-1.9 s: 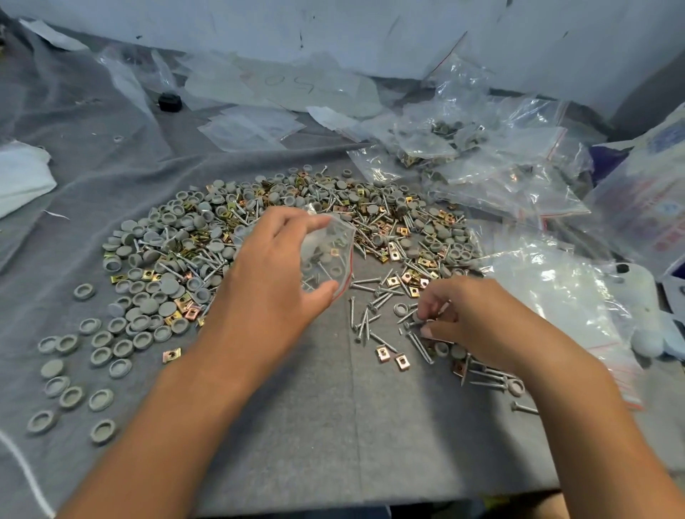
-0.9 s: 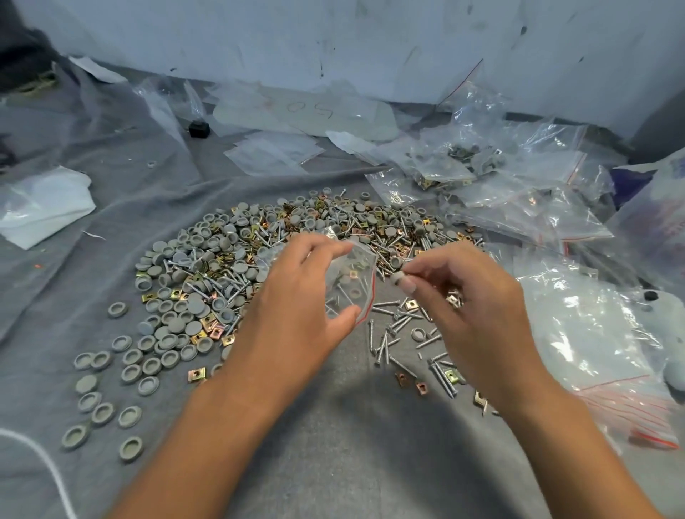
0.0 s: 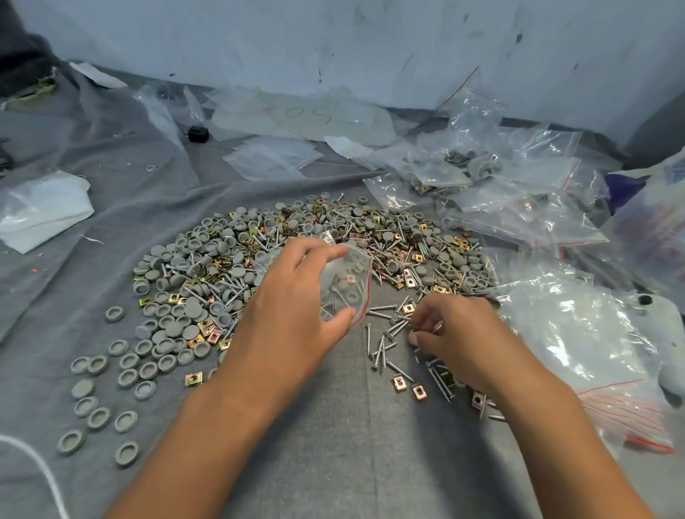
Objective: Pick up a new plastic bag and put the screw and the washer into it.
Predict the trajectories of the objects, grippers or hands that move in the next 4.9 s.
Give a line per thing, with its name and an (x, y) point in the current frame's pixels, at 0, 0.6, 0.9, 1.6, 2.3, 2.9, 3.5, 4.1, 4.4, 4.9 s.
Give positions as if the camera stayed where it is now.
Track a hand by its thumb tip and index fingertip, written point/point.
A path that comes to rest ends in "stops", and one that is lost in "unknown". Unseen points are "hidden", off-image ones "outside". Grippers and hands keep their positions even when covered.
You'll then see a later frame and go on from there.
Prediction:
clear zip bag with red seal: (346, 284) (344, 283) (345, 285) (347, 286) (346, 276) (363, 280) (357, 297) (361, 301) (359, 305) (357, 306)
gray plastic cap washer: (414, 336) hidden hidden (403, 261) hidden hidden hidden hidden hidden hidden
left hand: (359, 308)/(350, 241) (357, 309)/(349, 242) (355, 313)/(347, 245) (358, 313)/(352, 245) (369, 288)/(362, 238) (333, 257)/(303, 215) (328, 246)/(293, 211) (359, 252)/(319, 209) (357, 260)/(318, 222) (359, 265)/(318, 229)
right hand: (407, 333)/(410, 323) (454, 389)/(462, 379) (462, 368)/(460, 368) (411, 266)/(409, 259) (381, 270)/(375, 246) (427, 245)/(412, 246) (412, 245)/(399, 245) (397, 254)/(387, 249) (394, 255)/(384, 258) (388, 264)/(379, 256)

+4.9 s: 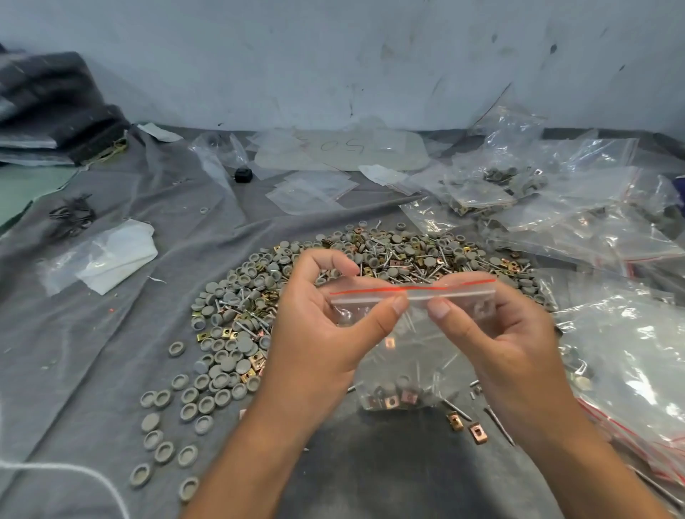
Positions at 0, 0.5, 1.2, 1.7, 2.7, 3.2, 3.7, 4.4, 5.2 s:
clear zip bag with red seal: (407, 345) (419, 337) (419, 345) (426, 343) (427, 341) (425, 343) (421, 350) (425, 342) (444, 279)
left hand: (407, 302)/(363, 268) (390, 292)/(348, 259) (408, 300)/(366, 266) (402, 297)/(348, 273) (397, 302)/(362, 256) (412, 309)/(373, 263) (418, 310)/(372, 274) (401, 300)/(357, 260) (327, 250)/(330, 240)
right hand: (437, 301)/(426, 292) (435, 295)/(437, 281) (428, 300)/(438, 281) (444, 297)/(465, 267) (446, 297)/(474, 269) (442, 302)/(464, 266) (425, 314)/(450, 268) (461, 300)/(490, 265) (471, 208)/(477, 207)

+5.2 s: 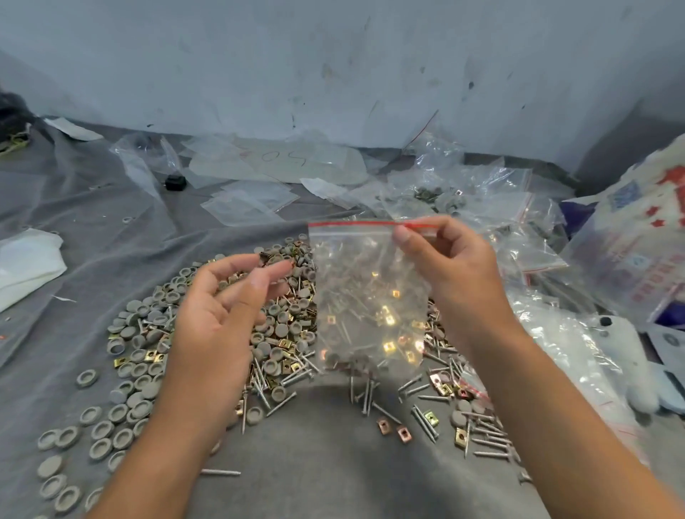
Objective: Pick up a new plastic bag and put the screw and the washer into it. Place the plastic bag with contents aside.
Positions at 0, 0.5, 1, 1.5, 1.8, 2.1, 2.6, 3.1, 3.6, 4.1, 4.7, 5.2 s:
clear zip bag with red seal: (369, 294) (499, 194) stops
clear zip bag with red seal: (562, 364) (562, 364) (562, 364) (529, 359) (437, 327) (267, 340) (259, 289) (300, 299) (289, 307) (225, 265) (224, 306) (259, 333)
gray plastic cap washer: hidden hidden hidden hidden hidden hidden hidden hidden hidden (270, 368) (274, 364) (282, 324)
left hand: (256, 268)/(262, 257) (247, 270)/(259, 262) (283, 287)/(295, 280) (301, 300)/(311, 286) (355, 324)/(352, 308) (286, 292)/(292, 293) (244, 269)/(206, 267) (320, 330)/(325, 325) (262, 308)/(267, 306) (202, 275)/(213, 250) (224, 303)/(243, 288) (300, 348)/(295, 306)
right hand: (393, 229)/(399, 228) (521, 229)/(526, 232) (512, 309)/(517, 308) (506, 368)/(516, 351) (418, 318)/(427, 319) (303, 336)/(316, 296) (329, 329)/(322, 321) (318, 321)/(331, 314) (308, 324)/(323, 319) (266, 361)/(248, 337) (277, 363)/(272, 359) (292, 324)/(287, 308)

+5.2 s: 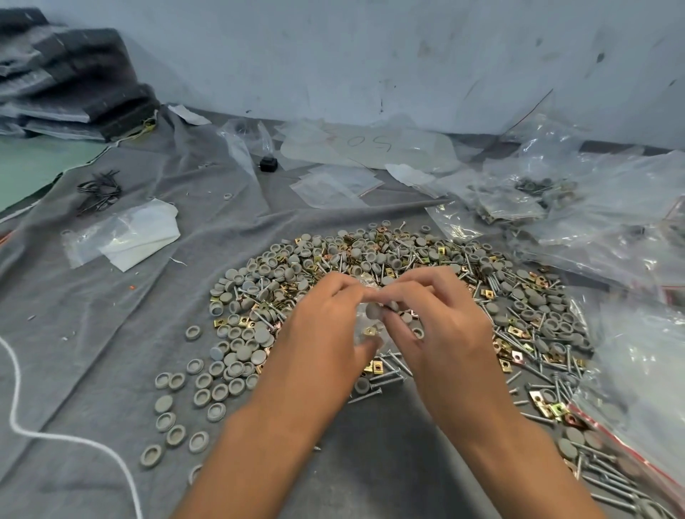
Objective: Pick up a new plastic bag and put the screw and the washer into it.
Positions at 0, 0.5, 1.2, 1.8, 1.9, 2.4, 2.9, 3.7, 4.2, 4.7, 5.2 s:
clear zip bag with red seal: (367, 316) (365, 315) (363, 295) (344, 283) (343, 283) (345, 284) (355, 296) (357, 296) (347, 283) (365, 302) (334, 275)
gray plastic cap washer: (362, 385) (362, 385) (362, 384) (392, 358) (381, 348) (382, 323) (382, 290) hidden hidden hidden hidden
silver screws: hidden hidden hidden (383, 384) (383, 384) (383, 384) (383, 384) (383, 384) (383, 388) (385, 301) hidden
left hand: (387, 338)/(386, 293) (379, 327)/(379, 290) (372, 317)/(367, 261) (355, 302)/(345, 249) (353, 302)/(342, 249) (354, 304)/(346, 252) (367, 318)/(361, 261) (371, 316)/(365, 264) (360, 303)/(349, 249) (379, 326)/(375, 271) (348, 298)/(338, 246)
right hand: (383, 311)/(380, 294) (376, 309)/(372, 286) (348, 387)/(357, 365) (390, 350)/(381, 333) (379, 341)/(366, 325) (340, 345)/(343, 335) (394, 295)/(390, 282) (384, 296)/(380, 282) (382, 386)/(387, 376) (398, 306)/(394, 302) (362, 365)/(373, 350)

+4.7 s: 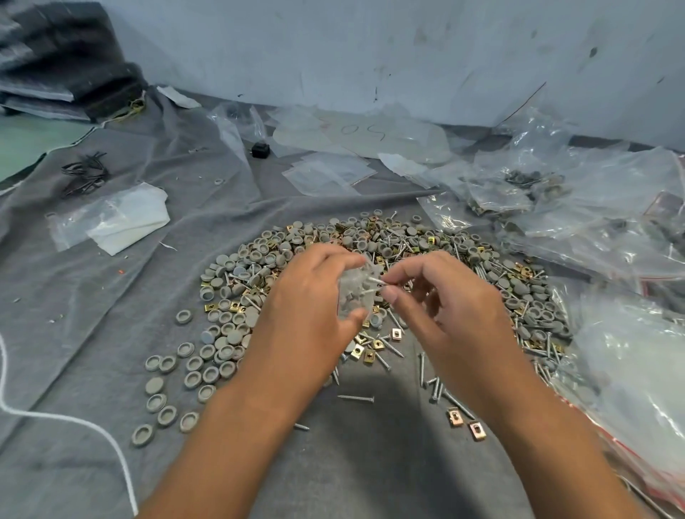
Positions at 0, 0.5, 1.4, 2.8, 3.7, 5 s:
clear zip bag with red seal: (355, 288) (325, 261) (325, 266) (351, 286) stops
silver screw: (356, 398) (356, 398) (343, 366) hidden hidden hidden
square copper clip nut: (396, 335) hidden hidden (397, 334) (384, 289) hidden
left hand: (368, 311)/(366, 258) (339, 283)/(329, 232) (338, 283)/(326, 232) (367, 305)/(362, 248) stops
right hand: (386, 291)/(383, 287) (351, 348)/(362, 334) (341, 360)/(339, 335) (396, 343)/(401, 339) (381, 299)/(384, 291) (384, 306)/(390, 304)

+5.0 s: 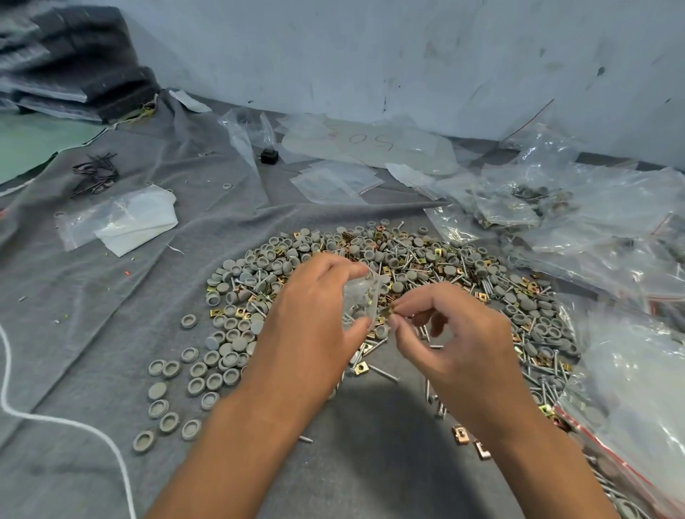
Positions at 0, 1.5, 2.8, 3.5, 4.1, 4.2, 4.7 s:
clear zip bag with red seal: (361, 300) (348, 288) (354, 293) (365, 307) stops
square brass clip nuts: (361, 367) (358, 366) (403, 326) (376, 297) (396, 280) (393, 282) (383, 283)
left hand: (373, 318)/(369, 262) (361, 304)/(356, 251) (370, 312)/(365, 257) (376, 325)/(378, 276) (386, 317)/(382, 269) stops
right hand: (393, 317)/(399, 316) (348, 365)/(353, 350) (404, 329)/(390, 323) (374, 302)/(372, 278) (401, 283)/(384, 286) (387, 289)/(380, 291) (379, 291)/(391, 291)

